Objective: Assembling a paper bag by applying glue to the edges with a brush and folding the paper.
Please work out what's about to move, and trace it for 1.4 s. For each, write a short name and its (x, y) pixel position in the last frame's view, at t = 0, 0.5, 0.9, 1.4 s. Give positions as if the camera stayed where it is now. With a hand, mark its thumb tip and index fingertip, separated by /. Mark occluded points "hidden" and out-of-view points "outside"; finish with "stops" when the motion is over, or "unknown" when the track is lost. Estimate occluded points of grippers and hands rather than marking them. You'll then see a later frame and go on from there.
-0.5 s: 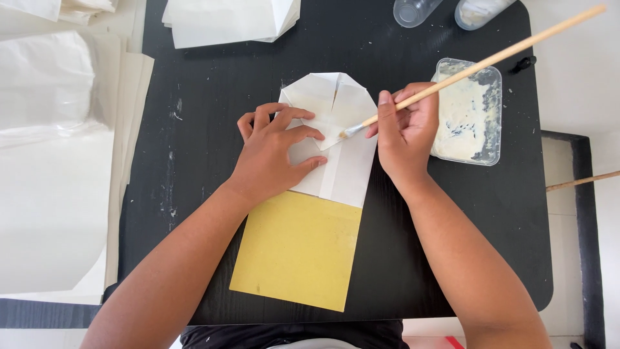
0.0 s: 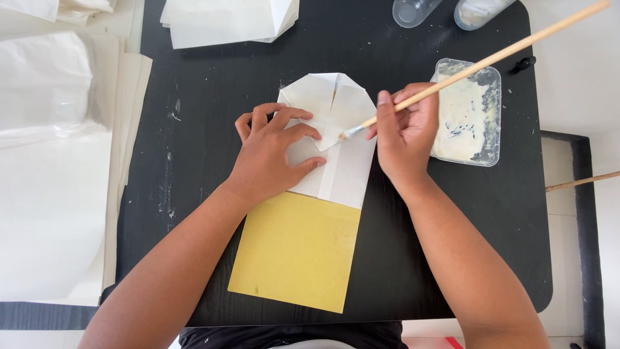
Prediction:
long wooden glue brush: (475, 68) (460, 103) (429, 118) (444, 73)
left hand: (319, 160)/(319, 141) (321, 160)/(308, 102) (323, 160)/(304, 97) (319, 161)/(314, 131)
right hand: (389, 94)/(402, 99) (371, 105)/(386, 101) (343, 125)/(349, 117) (377, 97)/(386, 95)

